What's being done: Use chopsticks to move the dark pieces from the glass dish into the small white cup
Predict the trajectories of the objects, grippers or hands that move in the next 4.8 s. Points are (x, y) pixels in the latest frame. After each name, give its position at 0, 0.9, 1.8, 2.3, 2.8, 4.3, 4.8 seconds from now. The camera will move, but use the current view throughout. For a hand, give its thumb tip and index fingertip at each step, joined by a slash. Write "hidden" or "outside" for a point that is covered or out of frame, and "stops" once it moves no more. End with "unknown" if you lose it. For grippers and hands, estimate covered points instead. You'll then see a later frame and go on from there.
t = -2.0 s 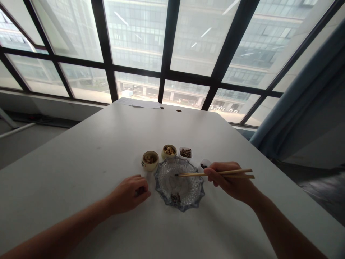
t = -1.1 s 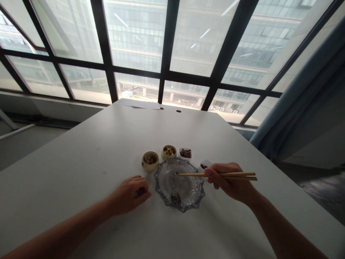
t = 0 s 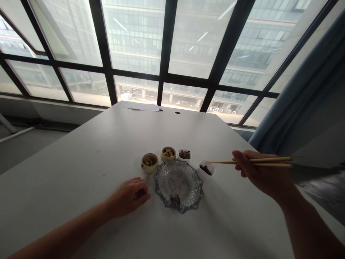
pair of wooden chopsticks: (249, 163) (224, 180) (224, 163) (219, 163) (235, 164) (226, 158) (256, 160)
small dark seed: hidden (177, 194) (177, 170) (185, 149) (183, 149) hidden hidden
small dark piece: hidden hidden (181, 198) (181, 198) (181, 198) (184, 164) (202, 157)
right hand: (231, 153)/(235, 167) (205, 173)/(212, 190) (220, 151)/(217, 161) (208, 156)/(208, 162) (225, 154)/(219, 163) (228, 144)/(224, 158) (240, 144)/(235, 155)

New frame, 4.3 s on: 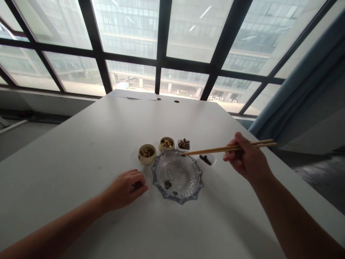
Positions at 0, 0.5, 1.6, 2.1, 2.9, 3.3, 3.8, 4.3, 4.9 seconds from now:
pair of wooden chopsticks: (231, 149) (265, 150) (253, 147) (259, 144) (214, 179) (219, 177) (219, 177) (216, 182) (204, 193)
small dark piece: (183, 155) (203, 148) (206, 158) hidden hidden hidden hidden hidden hidden
right hand: (234, 133)/(227, 148) (248, 133)/(239, 146) (240, 131)/(240, 147) (252, 127)/(247, 142) (199, 175)/(205, 189) (204, 170)/(209, 187) (203, 173)/(209, 188) (199, 180)/(206, 193) (188, 193)/(190, 196)

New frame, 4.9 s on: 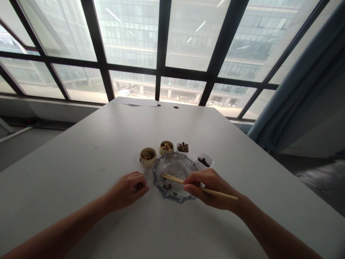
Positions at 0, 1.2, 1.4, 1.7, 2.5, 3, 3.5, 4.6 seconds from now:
pair of wooden chopsticks: (199, 188) (209, 179) (209, 177) (206, 178) (209, 160) (250, 156) (249, 156) (220, 180)
small dark piece: (164, 177) (168, 174) (165, 175) (165, 175) (167, 166) (205, 158) hidden hidden
right hand: (185, 188)/(187, 192) (193, 177)/(200, 187) (193, 175)/(195, 183) (190, 177)/(193, 184) (209, 150)/(204, 161) (232, 149)/(240, 164) (228, 146)/(224, 159) (202, 173)/(208, 188)

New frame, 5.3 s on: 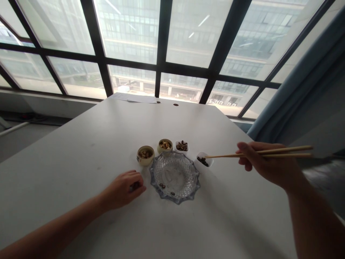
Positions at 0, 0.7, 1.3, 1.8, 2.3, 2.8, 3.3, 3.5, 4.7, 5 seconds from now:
pair of wooden chopsticks: (259, 154) (263, 155) (221, 187) (225, 206) (221, 219) (240, 227) (224, 245) (227, 250) (220, 211) (218, 222)
scalloped glass dish: (175, 176) (175, 176) (175, 178) (176, 182) (174, 182) (175, 186) (172, 183) (173, 186) (171, 184) (171, 184)
left hand: (144, 186)/(139, 189) (144, 184)/(143, 182) (160, 202)/(155, 183) (161, 181)/(153, 177) (158, 185)/(150, 165) (155, 189)/(152, 167) (153, 191)/(150, 169) (152, 189)/(150, 172) (150, 167)/(146, 150) (148, 165)/(143, 145)
right hand: (237, 143)/(239, 158) (236, 142)/(234, 155) (202, 184)/(215, 201) (208, 213)/(216, 218) (206, 231)/(211, 223) (226, 230)/(229, 230) outside/(221, 247) outside/(217, 248) (210, 220)/(210, 215) (202, 233)/(212, 230)

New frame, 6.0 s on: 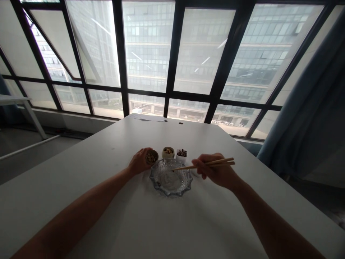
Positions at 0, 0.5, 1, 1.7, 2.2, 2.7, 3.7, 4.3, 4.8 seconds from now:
pair of wooden chopsticks: (204, 165) (223, 155) (185, 176) (184, 174) (184, 174) (182, 170) (183, 182) (183, 176) (191, 178)
small dark piece: (174, 171) (198, 162) hidden hidden hidden hidden hidden hidden hidden
small dark piece: (158, 184) (158, 184) (158, 184) (157, 178) (155, 177) (155, 179) (156, 179) (156, 180) (161, 187)
right hand: (193, 162)/(198, 173) (211, 148)/(218, 160) (174, 175)/(179, 184) (174, 171)/(181, 182) (173, 171)/(179, 181) (173, 164)/(179, 175) (170, 179)/(184, 190) (171, 172)/(181, 185) (175, 175)/(185, 189)

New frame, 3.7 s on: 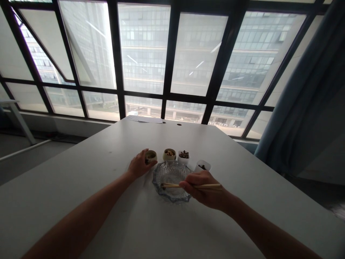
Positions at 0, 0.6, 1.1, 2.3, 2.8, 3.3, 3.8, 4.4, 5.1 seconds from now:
pair of wooden chopsticks: (193, 186) (193, 180) (203, 182) (201, 178) (198, 177) (197, 178) (203, 183) (200, 182) (201, 180)
small dark piece: (162, 185) (163, 185) (170, 194) (172, 190) (169, 187) (168, 186) (171, 187) (170, 187) (174, 184)
right hand: (179, 184)/(194, 195) (180, 176)/(190, 190) (186, 179)/(197, 195) (188, 172)/(197, 185) (185, 173)/(194, 184) (184, 176)/(194, 189) (187, 184)/(199, 194) (187, 183)/(199, 194) (187, 179)/(203, 190)

